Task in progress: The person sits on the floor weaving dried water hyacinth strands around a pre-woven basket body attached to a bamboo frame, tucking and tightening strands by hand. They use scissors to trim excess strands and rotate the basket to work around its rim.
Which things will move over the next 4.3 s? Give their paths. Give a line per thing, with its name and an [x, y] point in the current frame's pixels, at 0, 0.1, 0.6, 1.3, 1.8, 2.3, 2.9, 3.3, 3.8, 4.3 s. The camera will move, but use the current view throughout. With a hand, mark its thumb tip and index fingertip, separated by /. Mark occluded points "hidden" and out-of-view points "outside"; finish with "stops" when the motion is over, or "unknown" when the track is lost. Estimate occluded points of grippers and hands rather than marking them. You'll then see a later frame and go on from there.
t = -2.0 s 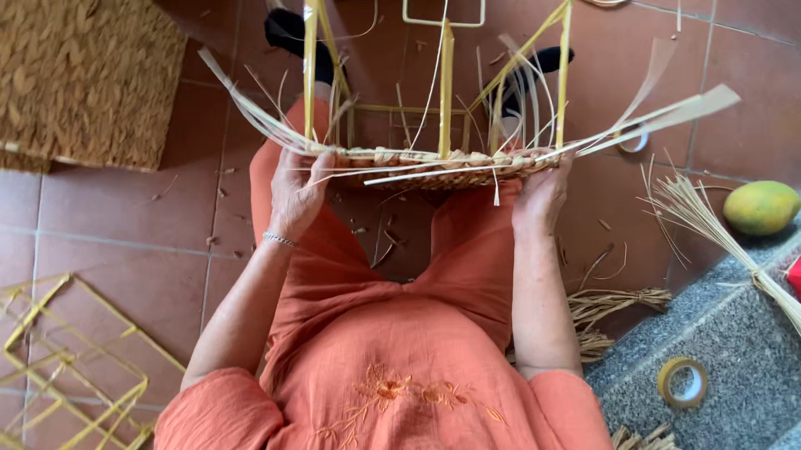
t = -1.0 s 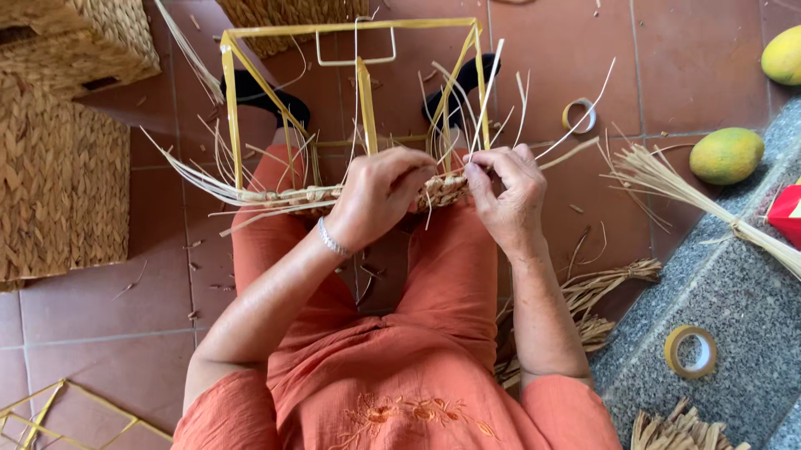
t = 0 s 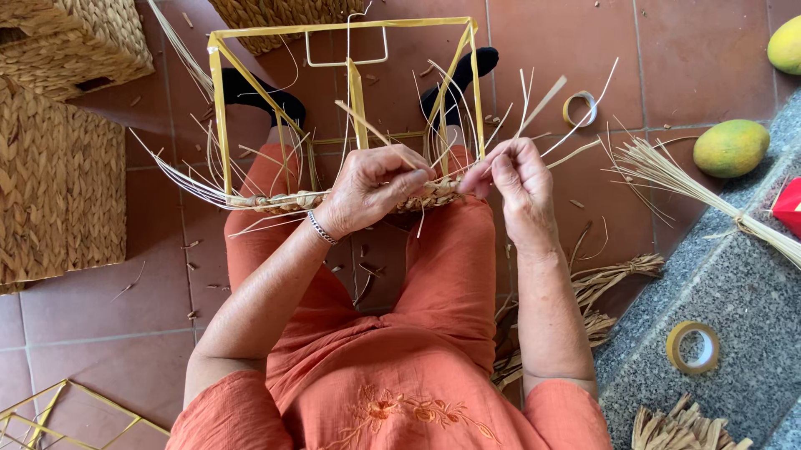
left hand: [422, 175]/[427, 175] [423, 185]/[427, 183] [410, 205]/[423, 192] [452, 140]/[455, 125] [436, 153]/[443, 151] [432, 188]/[433, 184] [450, 192]/[450, 180] [453, 189]/[448, 180] [457, 186]/[457, 176] [460, 179]/[446, 176]
right hand: [499, 154]/[490, 163] [501, 146]/[494, 154] [534, 151]/[529, 156] [482, 80]/[480, 86] [497, 158]/[492, 141] [501, 162]/[498, 165] [464, 132]/[466, 135] [462, 143]/[465, 120] [468, 139]/[476, 119] [476, 171]/[492, 151]

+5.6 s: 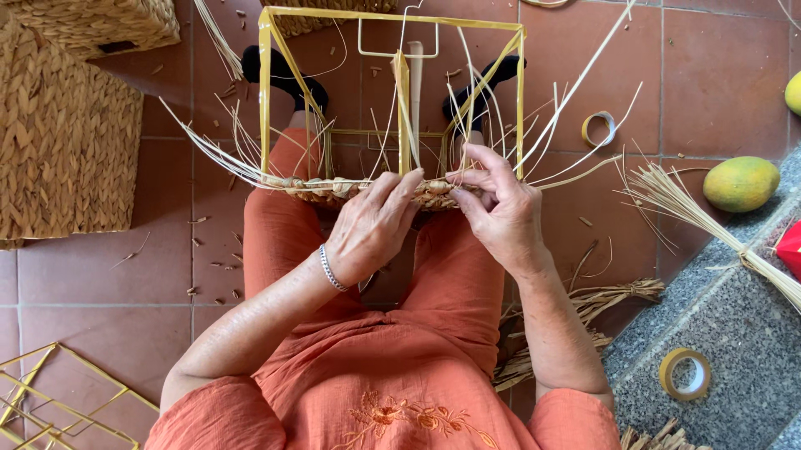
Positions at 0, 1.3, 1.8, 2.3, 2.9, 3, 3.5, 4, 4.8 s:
partly woven basket with yellow frame: [396, 148] [394, 145] [397, 147] [405, 144] [416, 144] stops
left hand: [412, 207]/[416, 174] [446, 176]/[463, 108] [449, 146]/[463, 131] [442, 111]/[455, 85] [412, 186]/[396, 176] [409, 173]/[399, 170] [402, 183]/[393, 155] [365, 156]/[365, 150] [323, 185]/[267, 124]
right hand: [455, 191]/[470, 148] [454, 172]/[458, 157] [446, 176]/[436, 158] [447, 180]/[459, 190] [436, 174]/[464, 174] [439, 179]/[457, 167] [446, 161]/[453, 124] [477, 147]/[482, 144] [426, 176]/[426, 173]

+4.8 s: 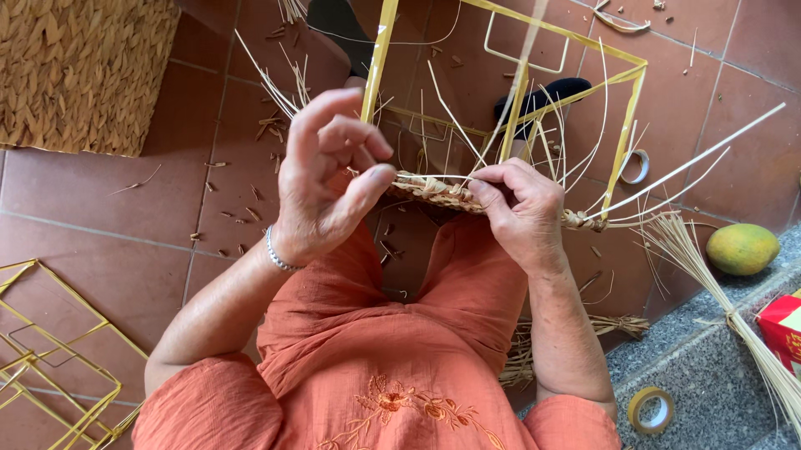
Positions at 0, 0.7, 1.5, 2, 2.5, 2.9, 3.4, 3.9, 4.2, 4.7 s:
left hand: [387, 172]/[350, 95] [356, 166]/[359, 149] [370, 164]/[366, 150] [468, 194]/[454, 185] [400, 118]/[397, 136] [363, 78]/[363, 79] [333, 85]/[337, 74] [393, 119]/[395, 117] [406, 82]/[402, 82] [412, 53]/[423, 21]
right hand: [475, 181]/[477, 179] [463, 182]/[473, 168] [494, 186]/[495, 177] [564, 184]/[559, 173] [544, 193]/[547, 186] [483, 203]/[493, 189] [436, 211]/[437, 190] [437, 159]/[439, 136] [427, 156]/[428, 131] [422, 157]/[418, 131]

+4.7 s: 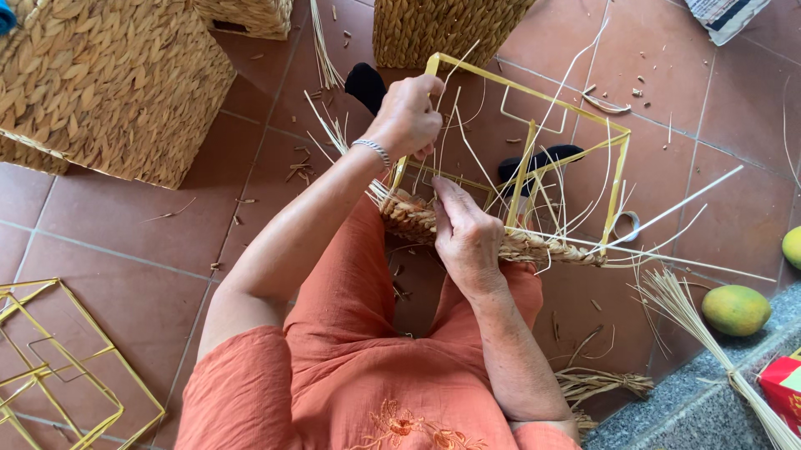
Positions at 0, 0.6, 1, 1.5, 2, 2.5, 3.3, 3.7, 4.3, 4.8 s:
left hand: [433, 115]/[442, 92] [377, 180]/[372, 176] [378, 190]/[382, 201] [393, 215]/[395, 217] [388, 176]/[390, 188] [385, 209]/[393, 212] [469, 150]/[465, 141] [477, 139]/[478, 124] [422, 215]/[429, 203] [453, 205]/[457, 193]
right hand: [438, 201]/[436, 178] [485, 253]/[491, 237] [483, 226]/[480, 208] [495, 227]/[497, 225] [508, 218]/[509, 217] [508, 220]/[510, 219] [478, 183]/[475, 191] [479, 183]/[476, 190] [496, 196]/[493, 209] [494, 191]/[489, 206]

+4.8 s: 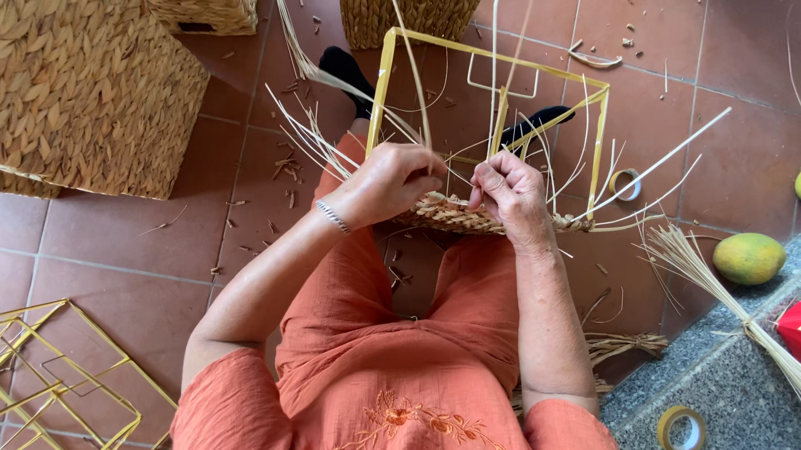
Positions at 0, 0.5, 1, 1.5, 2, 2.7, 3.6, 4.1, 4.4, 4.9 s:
partly woven basket with yellow frame: [481, 170] [478, 168] [481, 169] [479, 168] [474, 171] [463, 169] [395, 156] [394, 156] [429, 157] [459, 166]
black scissors: hidden hidden hidden hidden hidden hidden [473, 372] [470, 374] [496, 378] [693, 260]
left hand: [441, 183]/[444, 170] [452, 137]/[449, 133] [445, 170]/[461, 135] [437, 173]/[442, 111] [437, 159]/[437, 125] [482, 78]/[485, 79] [381, 25]/[386, 33] [383, 9]/[379, 19] [441, 23]/[435, 23] [485, 20]/[480, 14]
right hand: [482, 164]/[478, 179] [474, 153]/[471, 148] [486, 148]/[485, 156] [472, 155]/[476, 147] [464, 155]/[478, 135] [449, 153]/[458, 137] [544, 353]/[540, 349] [443, 381]/[465, 375] [478, 356]/[493, 362] [657, 276]/[664, 223]

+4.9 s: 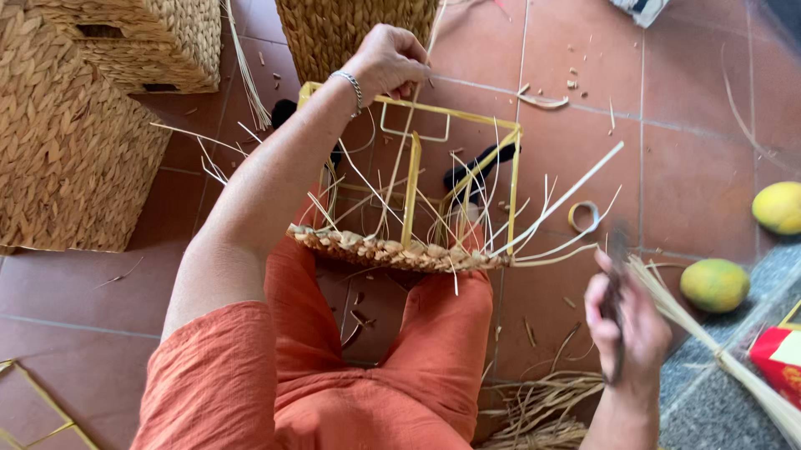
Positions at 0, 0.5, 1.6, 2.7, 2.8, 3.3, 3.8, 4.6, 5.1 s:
partly woven basket with yellow frame: [403, 210] [414, 215] [414, 212] [391, 209] [393, 208] [408, 205] [405, 210] [414, 211] [427, 209]
black scissors: [615, 300] [467, 142] [558, 174] [483, 383] [483, 383] hidden hidden hidden hidden
left hand: [427, 72]/[423, 67] [443, 81]/[440, 75] [374, 38]/[375, 43] [399, 172]/[392, 180] [403, 174]/[398, 179] [447, 179]/[412, 180] [314, 212]/[316, 194] [347, 203]/[344, 196] [363, 195]/[365, 173]
right hand: [601, 313]/[607, 258] [453, 157]/[471, 144] [552, 176]/[566, 144] [455, 379]/[477, 377] [458, 379]/[473, 382] [445, 315]/[442, 304] [427, 242]/[429, 227] [404, 258]/[401, 248] [378, 240]/[370, 221]

